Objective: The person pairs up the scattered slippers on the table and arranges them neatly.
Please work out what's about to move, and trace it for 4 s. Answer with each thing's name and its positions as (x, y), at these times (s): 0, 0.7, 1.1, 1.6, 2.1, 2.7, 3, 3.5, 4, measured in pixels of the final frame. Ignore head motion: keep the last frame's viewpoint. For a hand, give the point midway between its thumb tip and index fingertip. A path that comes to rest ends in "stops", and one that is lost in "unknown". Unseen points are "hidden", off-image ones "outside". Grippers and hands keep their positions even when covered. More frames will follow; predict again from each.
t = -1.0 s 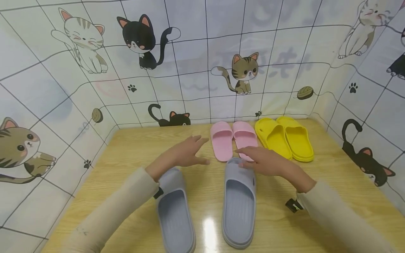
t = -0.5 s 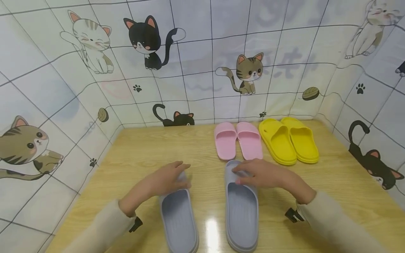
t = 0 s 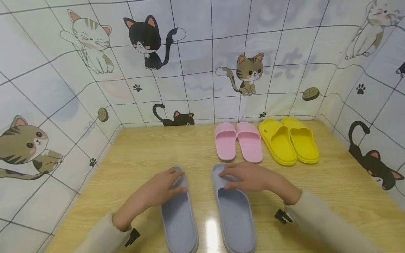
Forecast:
gray slipper: (178, 211) (178, 207) (178, 205) (178, 203) (179, 197) (180, 188) (179, 184) (178, 176) (178, 170)
gray slipper: (234, 207) (217, 204) (216, 203) (212, 200) (209, 192) (206, 184) (205, 180) hidden hidden
left hand: (188, 180) (187, 183) (190, 206) (191, 215) (189, 207) (188, 197) (188, 192) (187, 184) (187, 176)
right hand: (225, 182) (207, 181) (208, 211) (209, 215) unknown

